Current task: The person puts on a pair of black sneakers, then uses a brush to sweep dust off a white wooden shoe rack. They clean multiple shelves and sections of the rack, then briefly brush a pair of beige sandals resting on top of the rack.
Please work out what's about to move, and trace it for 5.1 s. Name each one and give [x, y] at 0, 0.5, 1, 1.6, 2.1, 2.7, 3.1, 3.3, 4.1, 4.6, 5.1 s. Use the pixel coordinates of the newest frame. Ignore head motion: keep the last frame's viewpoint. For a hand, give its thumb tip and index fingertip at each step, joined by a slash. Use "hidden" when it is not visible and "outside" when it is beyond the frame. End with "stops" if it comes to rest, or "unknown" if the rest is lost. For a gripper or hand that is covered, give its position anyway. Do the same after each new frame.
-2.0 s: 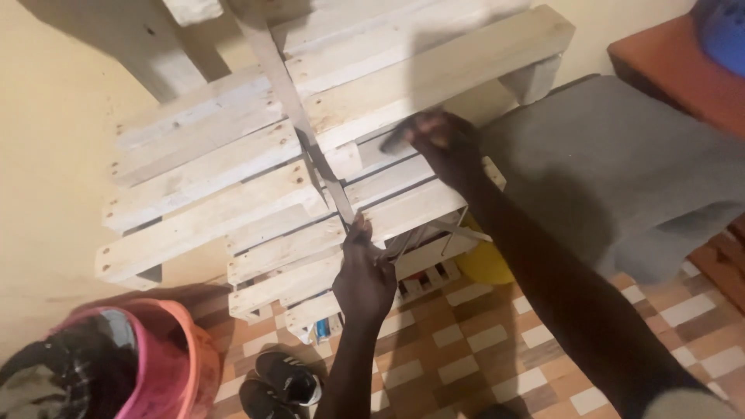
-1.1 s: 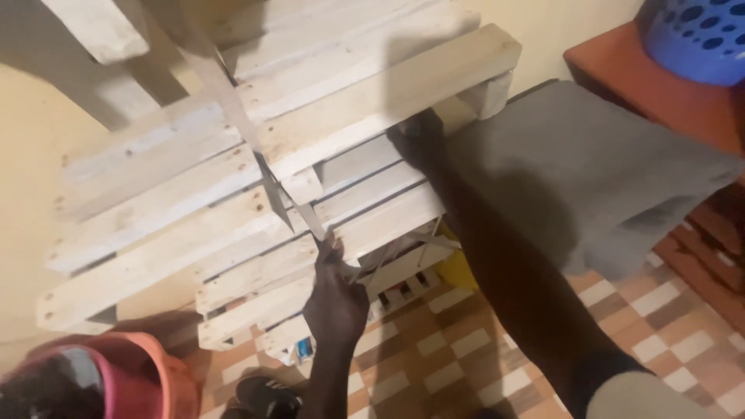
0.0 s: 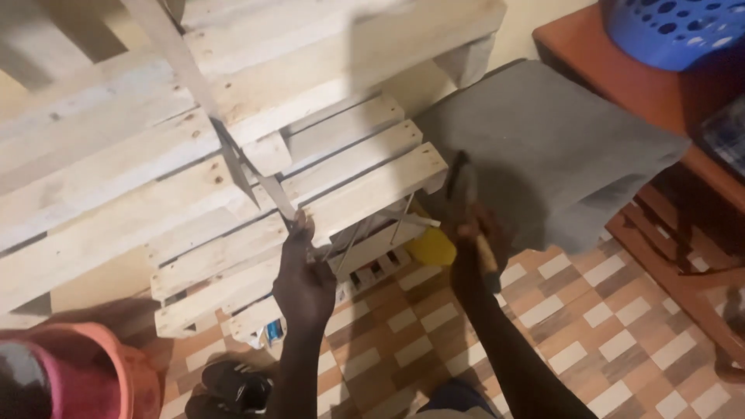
wooden-handled paintbrush: [471, 215] [460, 226] [361, 299] [332, 150] [390, 165] [389, 126] [337, 129] [349, 126] [390, 116] [403, 126] [434, 194]
left hand: [311, 257]/[306, 223] [295, 263]/[303, 224] [259, 280]/[251, 258] [288, 306]/[253, 286] [288, 304]/[256, 287] [288, 307]/[257, 286] [290, 310]/[256, 283] [295, 311]/[258, 283] [300, 313]/[260, 280] [305, 316]/[261, 279] [308, 317]/[258, 279]
right hand: [455, 233]/[459, 216] [437, 235]/[437, 225] [356, 305]/[350, 280] [314, 157]/[319, 149] [391, 163]/[397, 169] [372, 127]/[375, 129] [327, 143]/[324, 137] [321, 115]/[327, 112] [380, 97]/[387, 96] [399, 121]/[396, 117] [419, 205]/[411, 194]

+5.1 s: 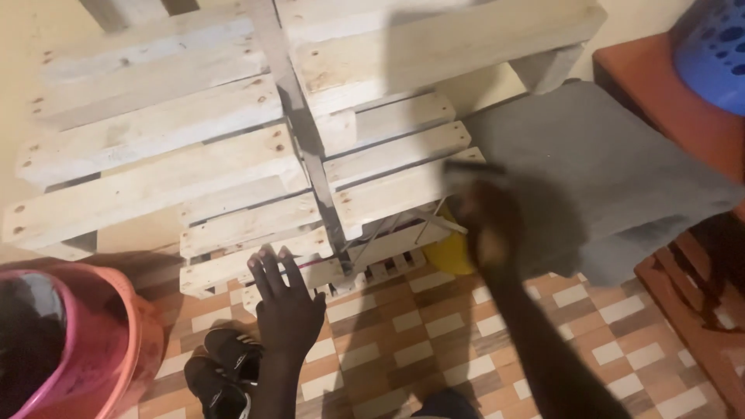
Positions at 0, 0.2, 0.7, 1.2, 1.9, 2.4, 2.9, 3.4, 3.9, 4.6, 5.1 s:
wooden-handled paintbrush: [475, 192] [421, 257] [338, 332] [254, 272] [212, 242] [181, 220] [216, 303] [207, 235] [228, 242] [248, 230] [252, 227]
left hand: [323, 296]/[282, 250] [325, 296]/[281, 254] [309, 324]/[279, 268] [232, 331]/[200, 296] [248, 322]/[194, 298] [243, 326]/[194, 296] [244, 322]/[197, 291] [257, 318]/[202, 287] stops
right hand: [457, 201]/[450, 189] [420, 272]/[417, 254] [319, 355]/[312, 335] [240, 273]/[244, 259] [183, 196]/[193, 181] [173, 237]/[171, 230] [217, 304]/[194, 298] [207, 239]/[229, 234] [213, 230]/[234, 221] [250, 243]/[266, 241] [253, 256]/[280, 253]

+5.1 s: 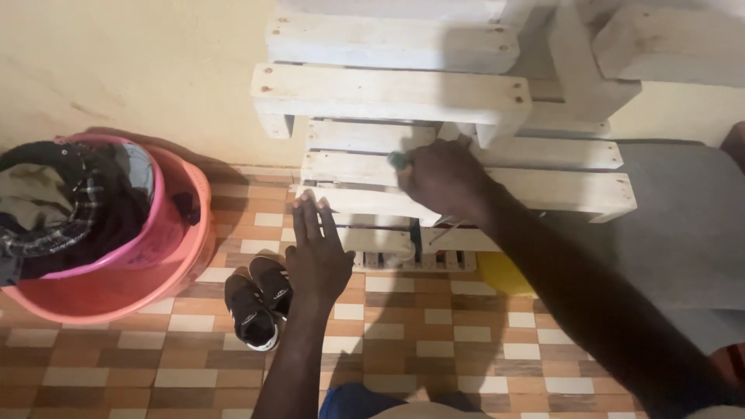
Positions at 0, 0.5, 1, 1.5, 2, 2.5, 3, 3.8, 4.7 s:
wooden-handled paintbrush: [403, 159] [399, 208] [363, 139] [390, 174] [399, 231] [369, 202] [364, 205] [350, 215] [352, 207]
left hand: [353, 252]/[320, 201] [351, 251]/[322, 200] [354, 253]/[326, 202] [350, 254]/[327, 203] [326, 269]/[308, 239] [331, 273]/[330, 254] [335, 281]/[338, 283] [339, 280]/[339, 281] [342, 281]/[336, 281]
right hand: [395, 187]/[412, 196] [396, 223]/[407, 219] [363, 145]/[385, 162] [385, 182]/[397, 198] [386, 246]/[392, 229] [369, 210]/[363, 211] [356, 225]/[366, 224] [343, 226]/[347, 213] [344, 214]/[347, 216]

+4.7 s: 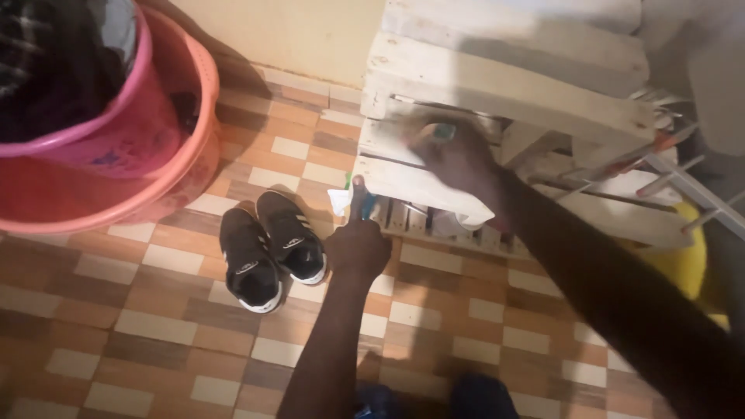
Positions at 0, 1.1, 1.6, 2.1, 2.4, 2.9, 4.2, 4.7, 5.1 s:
wooden-handled paintbrush: [427, 130] [438, 140] [474, 151] [441, 245] [475, 244] [529, 252] hidden hidden hidden
left hand: [384, 239]/[373, 237] [386, 251]/[370, 210] [386, 239]/[380, 192] [396, 239]/[381, 192] [384, 219]/[369, 181] [392, 274]/[382, 248] unknown
right hand: [413, 139]/[414, 145] [428, 148]/[411, 133] [460, 176]/[452, 161] [436, 261]/[441, 239] [462, 252]/[464, 245] [524, 279]/[514, 269] unknown

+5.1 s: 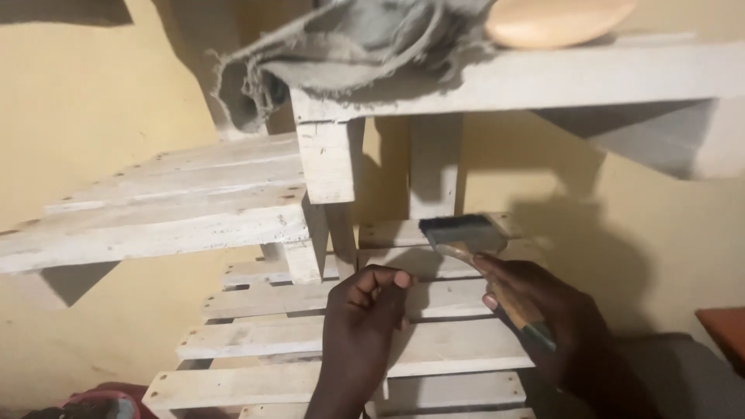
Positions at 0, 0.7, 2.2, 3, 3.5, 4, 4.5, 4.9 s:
wooden-handled paintbrush: [483, 265] [480, 306] [715, 361] outside outside outside outside outside
orange lotion bottle: [559, 20] [559, 20] [559, 20] [559, 20] outside outside outside outside
left hand: [406, 278]/[416, 290] [413, 315]/[414, 314] [380, 63]/outside outside outside outside outside outside
right hand: [506, 307]/[491, 260] [480, 336]/[486, 290] outside outside outside [578, 16]/outside outside outside

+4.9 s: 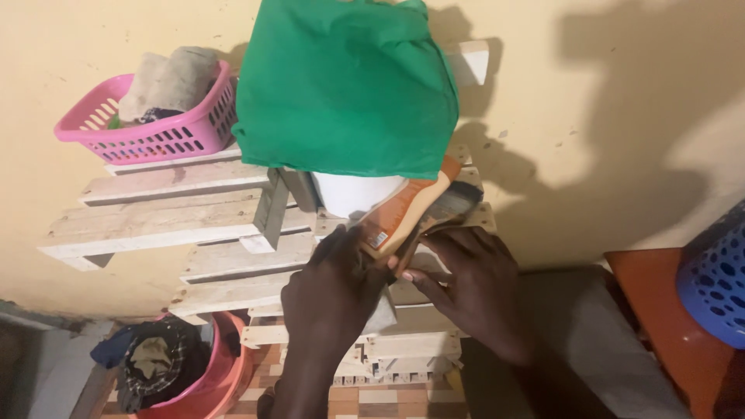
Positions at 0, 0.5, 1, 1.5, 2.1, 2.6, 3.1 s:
grey cloth rag: [380, 312] [324, 319] [420, 258] [439, 231] [439, 231] [439, 231] hidden
left hand: [391, 261]/[362, 224] [315, 261]/[317, 256] [406, 259]/[379, 210] [390, 263]/[378, 233] [243, 301]/[234, 278] outside outside
right hand: [407, 274]/[425, 239] [421, 264]/[431, 242] [454, 249]/[447, 231] [475, 209]/[499, 176] [441, 272]/[429, 247] [329, 343]/[305, 317] outside

